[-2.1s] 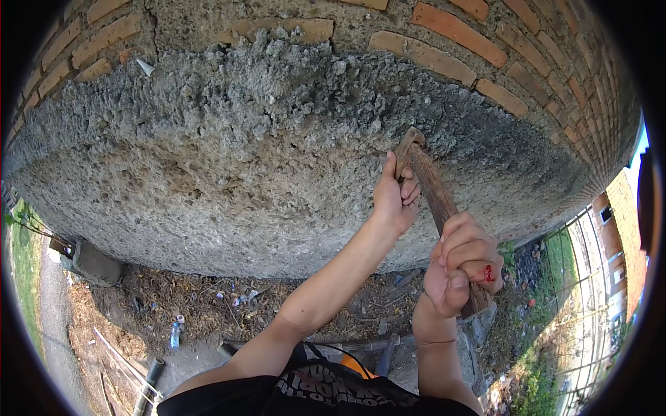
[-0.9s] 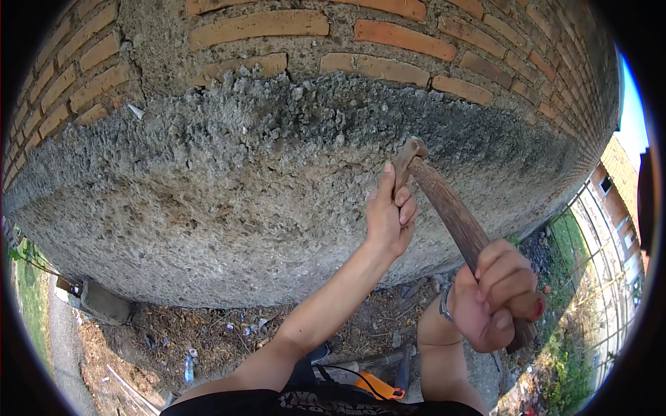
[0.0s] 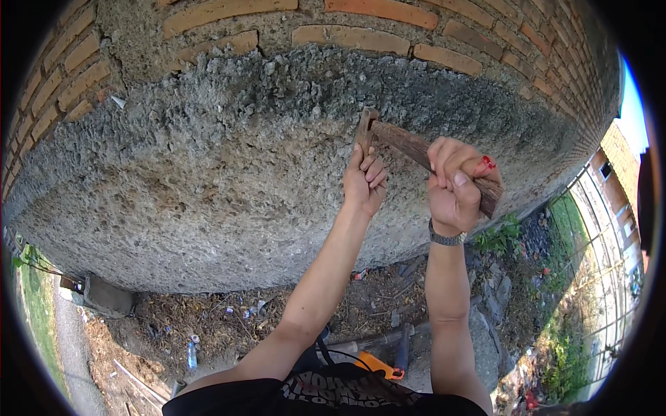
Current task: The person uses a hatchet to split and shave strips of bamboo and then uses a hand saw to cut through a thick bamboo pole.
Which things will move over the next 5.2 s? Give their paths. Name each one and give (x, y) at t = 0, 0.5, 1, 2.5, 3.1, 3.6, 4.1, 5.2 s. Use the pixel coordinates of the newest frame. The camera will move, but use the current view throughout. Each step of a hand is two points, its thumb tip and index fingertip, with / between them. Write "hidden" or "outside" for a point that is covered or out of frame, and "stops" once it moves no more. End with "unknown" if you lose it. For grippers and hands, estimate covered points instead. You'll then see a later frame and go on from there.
wooden-handled hatchet: (416, 149) (433, 221) (365, 387) hidden hidden hidden hidden (390, 148)
left hand: (353, 142)/(369, 146) (362, 191)/(378, 200) (209, 388)/(216, 372) unknown
right hand: (456, 173)/(459, 181) (510, 260)/(498, 266) (503, 351)/(489, 354) unknown

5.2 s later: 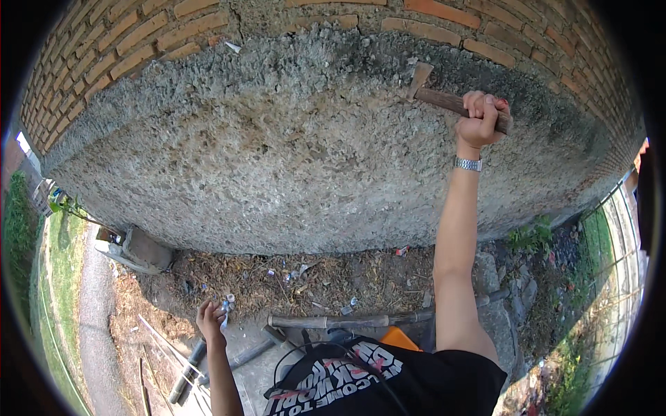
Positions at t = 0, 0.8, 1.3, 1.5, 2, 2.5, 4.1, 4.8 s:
wooden-handled hatchet: (447, 101) (470, 99) (450, 103) (374, 203) (256, 333) (237, 364) (295, 397) (295, 387)
left hand: (210, 303)/(209, 298) (219, 281)/(217, 272) (238, 292)/(238, 282) (237, 284)/(253, 270) (188, 315)/(211, 317) (196, 382)/(214, 378) outside outside
right hand: (490, 95)/(488, 110) (525, 101)/(515, 112) (489, 88)/(488, 102) (482, 192)/(474, 196) (324, 303)/(328, 296) (242, 321)/(239, 304) (302, 402)/(307, 396) (303, 394)/(306, 394)

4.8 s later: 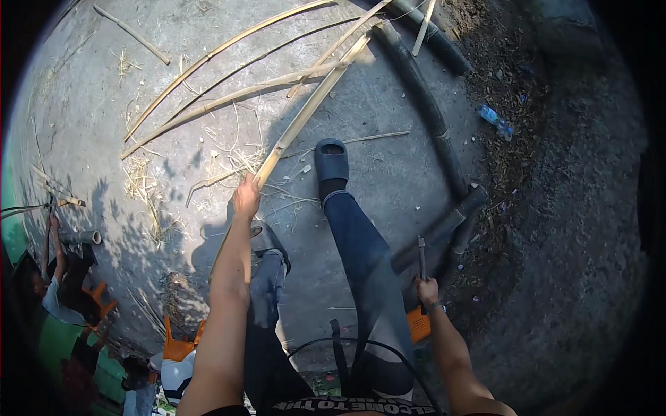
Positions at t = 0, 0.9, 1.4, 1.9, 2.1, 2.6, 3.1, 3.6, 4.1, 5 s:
wooden-handled hatchet: (423, 262) hidden outside outside outside outside outside outside hidden hidden
wide split bamboo strip: (286, 137) (556, 354) outside outside outside outside outside outside outside outside
left hand: (256, 178)/(250, 180) outside unknown

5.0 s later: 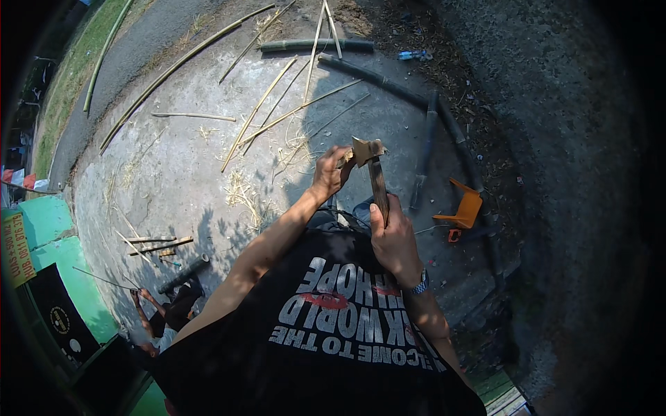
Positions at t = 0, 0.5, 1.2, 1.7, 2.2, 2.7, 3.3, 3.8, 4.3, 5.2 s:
wooden-handled hatchet: (377, 179) (377, 179) (366, 185) (346, 204) (355, 189) (368, 182) (343, 182) (353, 175) (350, 165) (336, 167)
wide split bamboo strip: (346, 163) (345, 162) (342, 168) (342, 168) (342, 168) (342, 168) hidden hidden (329, 145) (319, 145)
left hand: (353, 158)/(353, 146) (354, 158)/(352, 147) (325, 136)/(322, 90) (457, 192)/(472, 32) (463, 135)/outside (487, 109)/(449, 3) (441, 136)/(419, 15) (382, 130)/(352, 63) (330, 132)/(331, 121) (311, 135)/(314, 124)
right hand: (374, 205)/(383, 196) (374, 207)/(382, 199) (367, 215)/(384, 197) (347, 226)/(358, 206) (356, 210)/(366, 198) (369, 201)/(379, 193) (348, 202)/(360, 193) (353, 184)/(362, 177) (356, 183)/(366, 179) (342, 187)/(349, 170)

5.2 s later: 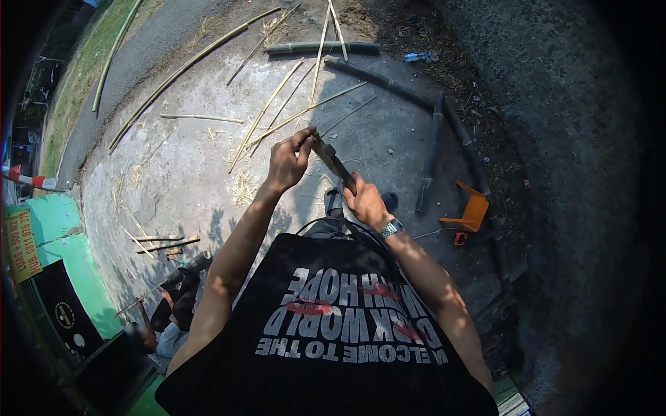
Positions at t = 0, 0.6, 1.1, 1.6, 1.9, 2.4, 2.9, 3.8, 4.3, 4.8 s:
wooden-handled hatchet: (338, 168) (348, 186) (348, 173) (354, 178) (355, 179) (356, 171) (349, 166) (354, 173) (367, 183) (361, 182)
wide split bamboo strip: (317, 147) (324, 166) (315, 149) (330, 157) (331, 162) (324, 159) (331, 162) (335, 166) (343, 174) (346, 159)
left hand: (312, 137)/(315, 127) (333, 156)/(332, 156) (322, 150)/(314, 136) (329, 146)/(324, 137) (325, 142)/(320, 133) (318, 138)/(312, 130) (328, 148)/(321, 135) (328, 167)/(327, 148) (399, 138)/(378, 61) (346, 152)/(345, 136)
right hand: (343, 188)/(351, 172) (354, 204)/(361, 188) (353, 195)/(359, 184) (358, 198)/(366, 194) (360, 201)/(369, 196) (355, 196)/(364, 194) (347, 189)/(356, 186) (358, 191)/(367, 187) (370, 200)/(376, 198) (359, 194)/(368, 199)

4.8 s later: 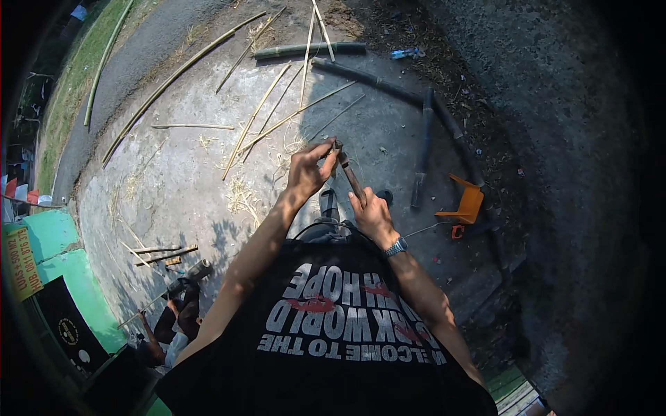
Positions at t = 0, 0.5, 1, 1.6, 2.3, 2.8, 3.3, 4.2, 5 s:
wooden-handled hatchet: (353, 180) (331, 159) (366, 209) (332, 172) (328, 157) (321, 160) (316, 171) (336, 187) (304, 187)
wide split bamboo strip: (336, 158) (312, 147) (321, 174) (319, 143) (320, 137) (315, 134) (303, 149) (318, 179) (265, 194)
left hand: (335, 151)/(333, 135) (312, 145)/(306, 126) (310, 176)/(311, 162) (308, 126)/(304, 117) (304, 118)/(303, 109) (287, 118)/(289, 114) (266, 136)/(270, 135) (272, 193)/(279, 193) (226, 218)/(212, 215)
right hand: (351, 192)/(361, 196) (340, 173)/(349, 172) (366, 218)/(373, 216) (336, 186)/(345, 186) (330, 170)/(340, 168) (325, 169)/(329, 170) (320, 173)/(327, 182) (333, 195)/(339, 199) (316, 191)/(325, 195)

